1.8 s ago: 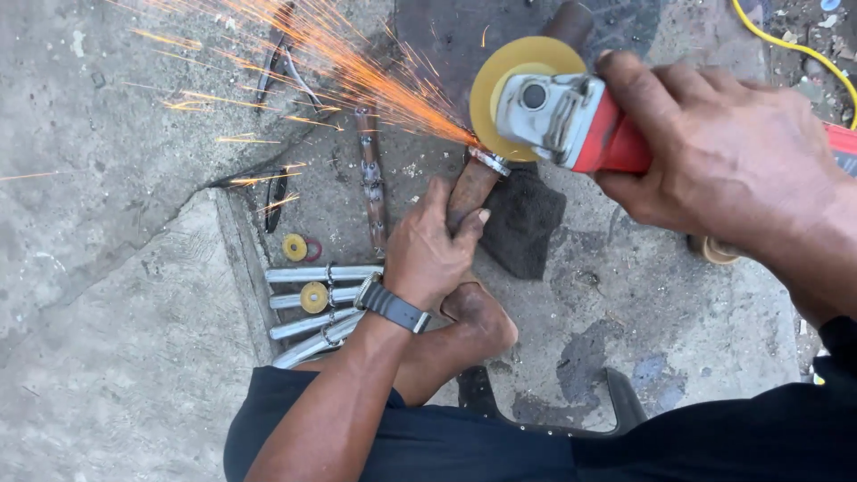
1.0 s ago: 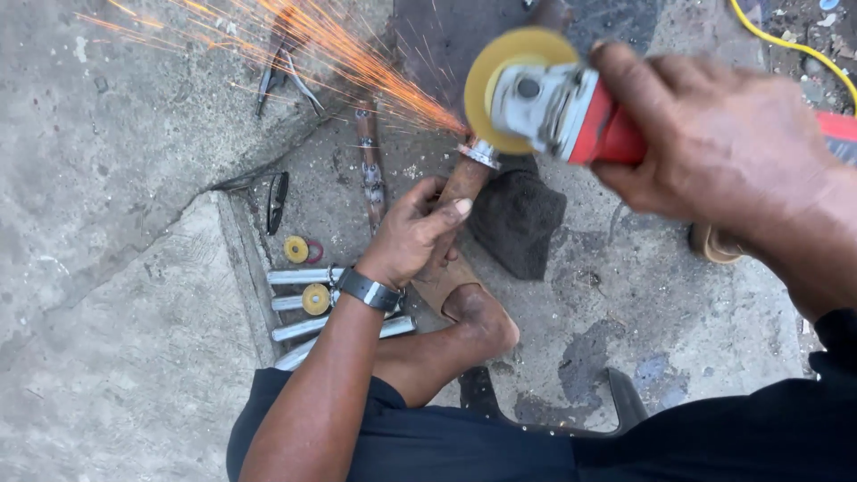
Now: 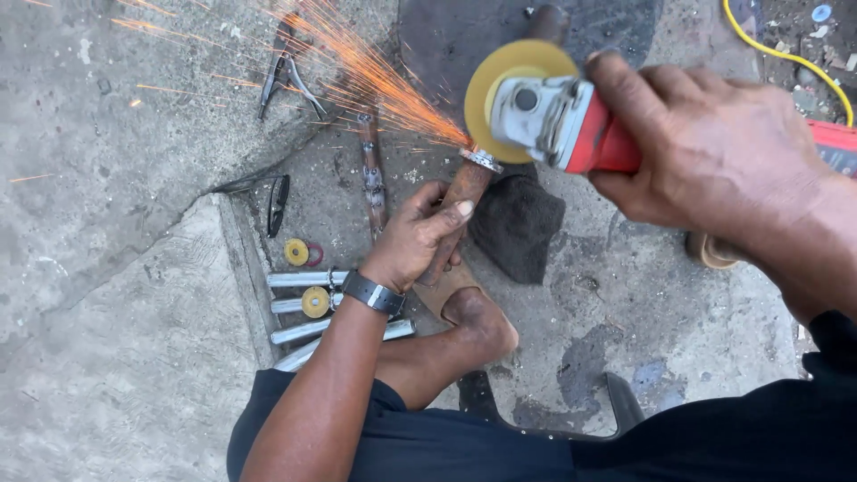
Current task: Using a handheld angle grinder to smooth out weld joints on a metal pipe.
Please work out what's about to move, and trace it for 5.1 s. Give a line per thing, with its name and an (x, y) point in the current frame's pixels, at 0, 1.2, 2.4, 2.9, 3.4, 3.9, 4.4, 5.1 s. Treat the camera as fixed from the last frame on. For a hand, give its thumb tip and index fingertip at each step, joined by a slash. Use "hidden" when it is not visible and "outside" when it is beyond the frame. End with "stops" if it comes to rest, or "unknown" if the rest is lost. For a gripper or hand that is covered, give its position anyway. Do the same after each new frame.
red angle grinder with yellow disc: (609, 134) hidden (605, 132) (636, 89) (607, 128) (616, 125) (621, 105) (645, 80)
left hand: (469, 206)/(458, 211) (465, 204)/(445, 184) (463, 202)/(452, 208) (472, 206)/(446, 209) (475, 215)/(446, 198) (481, 217)/(448, 189) (480, 216)/(450, 188) (482, 219)/(454, 196)

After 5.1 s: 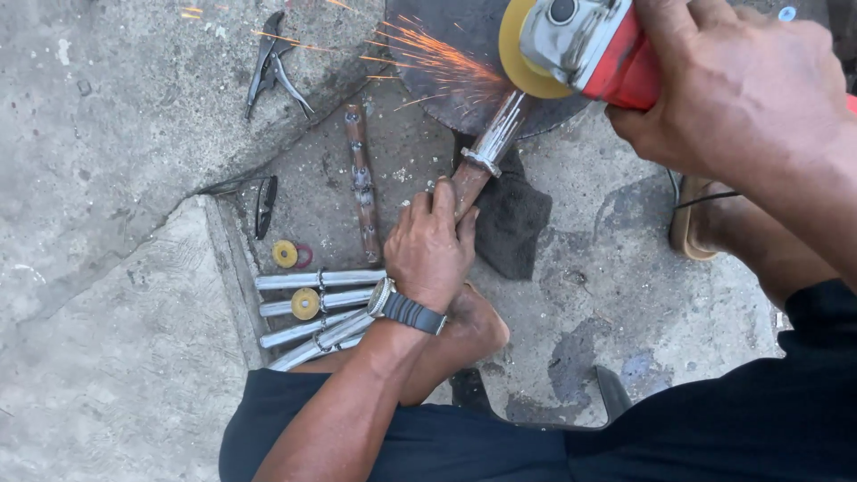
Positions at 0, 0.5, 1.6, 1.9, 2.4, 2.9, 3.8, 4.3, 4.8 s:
red angle grinder with yellow disc: (629, 64) (591, 121) (585, 129) (582, 130) (615, 78) (637, 43) (593, 88) (589, 109) (606, 74)
rusty metal pipe with welded collar: (481, 161) (473, 154) (466, 153) (463, 151) (468, 150) (472, 154) (458, 147) stops
left hand: (474, 209)/(445, 186) (469, 205)/(434, 197) (466, 200)/(435, 203) (464, 197)/(434, 205) (466, 195)/(442, 195) (469, 199)/(438, 203) (448, 188)/(443, 197) (457, 192)/(439, 205) (447, 188)/(445, 192)
right hand: (607, 115)/outside (578, 154)/(586, 21) (571, 161)/(579, 36) (572, 162)/(580, 33) (591, 123)/outside (609, 92)/outside (580, 127)/outside (583, 140)/(585, 12) (594, 120)/outside

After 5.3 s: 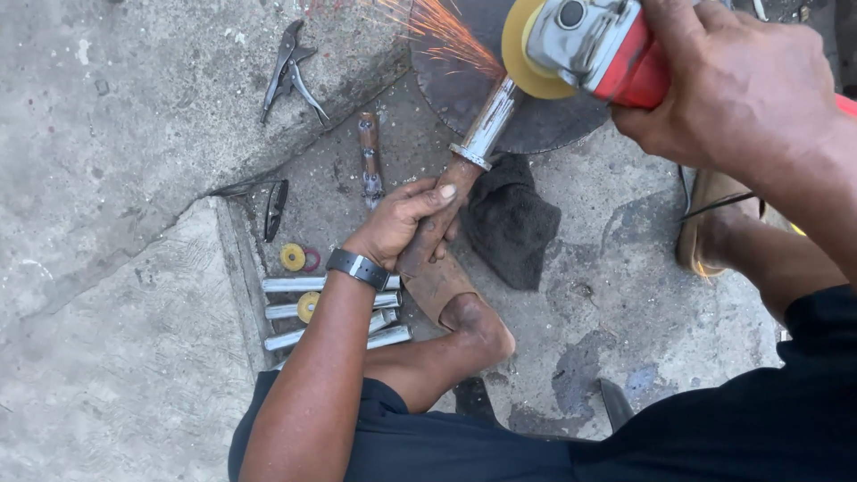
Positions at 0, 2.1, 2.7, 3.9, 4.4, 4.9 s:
red angle grinder with yellow disc: (640, 64) hidden (620, 285) (608, 263) stops
rusty metal pipe with welded collar: (471, 155) (487, 160) (494, 159) (490, 154) stops
left hand: (451, 189)/(456, 203) (461, 205)/(445, 186) (460, 192)/(443, 169) stops

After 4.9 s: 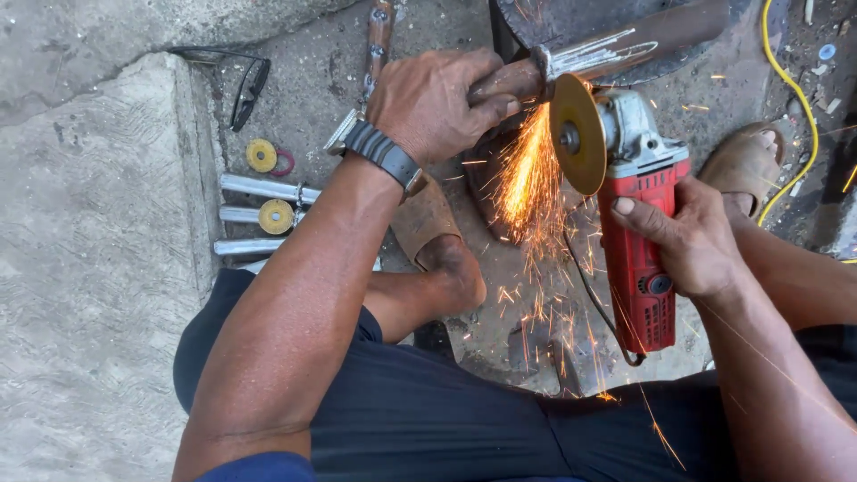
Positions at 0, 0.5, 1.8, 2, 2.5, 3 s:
red angle grinder with yellow disc: (639, 221) (638, 218) (703, 91) (718, 61) (705, 59) (704, 66)
rusty metal pipe with welded collar: (553, 64) (555, 62) (541, 77) stops
left hand: (511, 103)/(488, 82) (513, 99)/(496, 73) (520, 107)/(479, 119) (520, 109)/(479, 121) (519, 111)/(486, 107) (519, 104)/(474, 126)

